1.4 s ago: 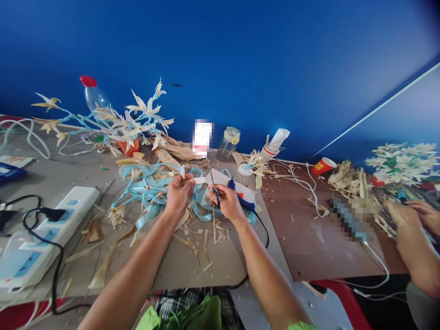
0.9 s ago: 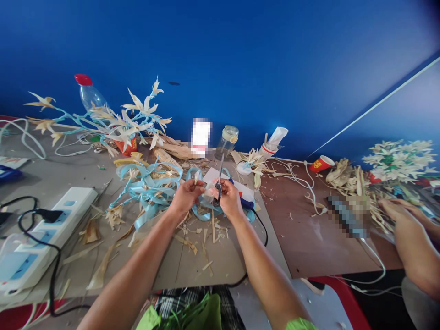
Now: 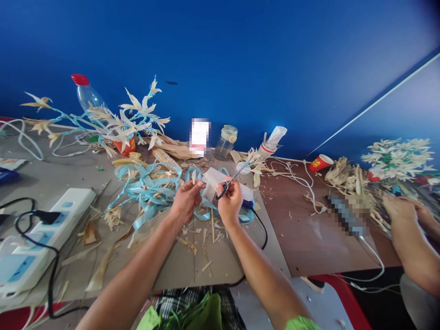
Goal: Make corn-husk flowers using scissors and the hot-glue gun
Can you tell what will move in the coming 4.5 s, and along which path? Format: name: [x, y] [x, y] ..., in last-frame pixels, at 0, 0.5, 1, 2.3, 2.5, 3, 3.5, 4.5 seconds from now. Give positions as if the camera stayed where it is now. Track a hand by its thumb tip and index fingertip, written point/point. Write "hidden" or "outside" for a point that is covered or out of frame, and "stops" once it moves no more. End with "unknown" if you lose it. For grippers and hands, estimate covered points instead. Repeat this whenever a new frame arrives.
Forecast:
black-handled scissors: [229, 182] [215, 186] [224, 181] [207, 198] [206, 200] [206, 200] [209, 197] [223, 182]
left hand: [205, 182]/[203, 185] [201, 180]/[196, 186] [209, 186]/[205, 189] [200, 179]/[196, 185] [200, 179]/[197, 184] [200, 180]/[197, 183] [200, 180]/[196, 184] [211, 189]/[205, 195]
right hand: [219, 185]/[224, 179] [204, 192]/[208, 184] [213, 186]/[217, 178] [198, 198]/[198, 193] [196, 199]/[197, 194] [196, 198]/[197, 194] [200, 193]/[201, 189] [213, 186]/[218, 180]

